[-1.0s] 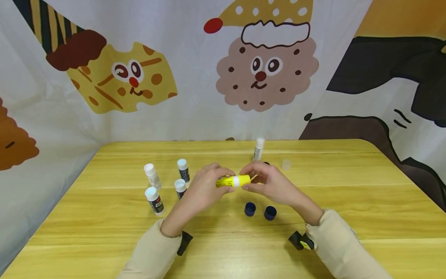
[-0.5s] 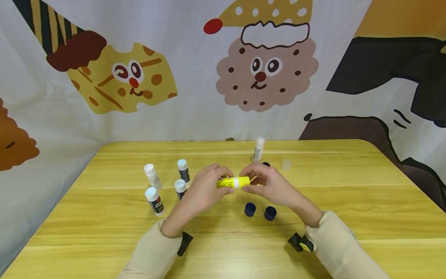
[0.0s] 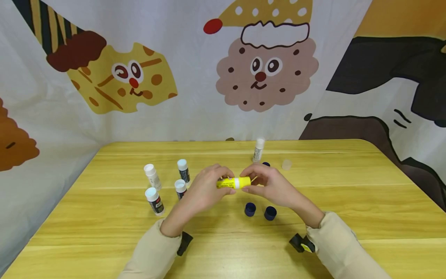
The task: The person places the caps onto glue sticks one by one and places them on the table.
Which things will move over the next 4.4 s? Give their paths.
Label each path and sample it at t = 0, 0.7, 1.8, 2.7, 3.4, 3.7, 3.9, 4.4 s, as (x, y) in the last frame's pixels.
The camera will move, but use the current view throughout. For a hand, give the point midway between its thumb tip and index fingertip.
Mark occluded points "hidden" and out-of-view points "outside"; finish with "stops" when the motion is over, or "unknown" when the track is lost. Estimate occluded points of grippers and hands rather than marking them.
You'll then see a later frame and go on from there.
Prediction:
yellow glue stick: (228, 183) (228, 183) (228, 184) (228, 181) (231, 180) (234, 179) (236, 178) (244, 175)
yellow cap: (245, 182) (244, 182) (246, 183) (246, 180) (249, 178) (252, 175) (254, 173) (263, 167)
left hand: (235, 186) (238, 187) (240, 188) (239, 183) (241, 180) (237, 176) (235, 175) (228, 172)
right hand: (243, 186) (242, 186) (244, 187) (244, 185) (247, 181) (250, 179) (253, 177) (261, 171)

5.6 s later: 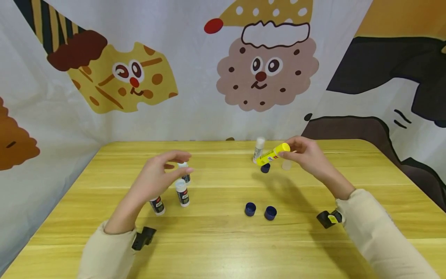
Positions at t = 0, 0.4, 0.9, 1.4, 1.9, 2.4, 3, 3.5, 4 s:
yellow glue stick: (268, 157) (273, 153) (276, 151) (274, 150) (273, 151) (270, 152) stops
yellow cap: (284, 147) (287, 144) (287, 141) (282, 140) (278, 140) (274, 141) (272, 141) stops
left hand: (193, 163) (183, 164) (172, 165) (167, 166) (163, 168) (160, 171) (157, 176) (156, 181) (150, 179)
right hand: (281, 151) (285, 147) (286, 144) (281, 141) (278, 141) (274, 143) (272, 143) (273, 143) (277, 143)

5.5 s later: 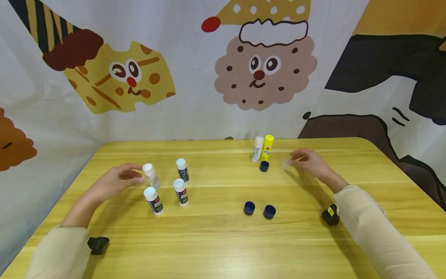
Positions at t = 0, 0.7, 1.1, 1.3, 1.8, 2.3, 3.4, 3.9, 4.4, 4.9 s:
white glue stick: (151, 176) (151, 176) (151, 176) (151, 176) (151, 176) (150, 177) (139, 176) (135, 177) (137, 175) (137, 173)
left hand: (144, 173) (149, 175) (152, 175) (153, 176) unknown

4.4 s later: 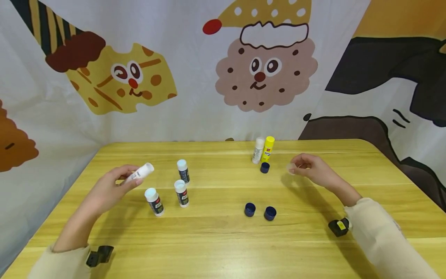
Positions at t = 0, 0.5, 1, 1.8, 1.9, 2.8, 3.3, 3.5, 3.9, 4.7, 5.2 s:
white glue stick: (138, 176) (139, 174) (146, 170) (170, 168) (173, 169) (196, 173) (208, 175) (212, 177) (219, 180) (223, 182) (223, 183)
translucent cap: (291, 168) (291, 167) (284, 168) (270, 166) (268, 167) (259, 169) (253, 173) (250, 175) (246, 179) stops
left hand: (142, 175) (142, 173) (150, 170) (175, 168) (178, 169) (201, 173) (213, 176) (217, 178) (224, 181) (228, 184) (227, 185)
right hand: (291, 167) (289, 166) (281, 167) (267, 166) (265, 167) (255, 170) (249, 174) (246, 177) (242, 182) (239, 185) (238, 186)

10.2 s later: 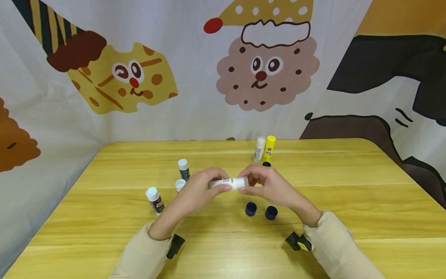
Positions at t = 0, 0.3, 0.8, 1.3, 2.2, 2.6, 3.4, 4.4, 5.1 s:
white glue stick: (227, 184) (227, 185) (230, 186) (232, 185) (243, 182) (250, 175) (266, 170) (283, 164) (285, 160)
translucent cap: (242, 182) (242, 183) (245, 183) (247, 181) (259, 173) (266, 167) (277, 161) (289, 153) (290, 148)
left hand: (230, 186) (231, 187) (233, 189) (233, 188) (224, 176) (214, 171) (193, 164) (163, 161) (149, 165)
right hand: (240, 188) (240, 188) (243, 189) (245, 186) (255, 177) (262, 171) (274, 165) (287, 155) (288, 150)

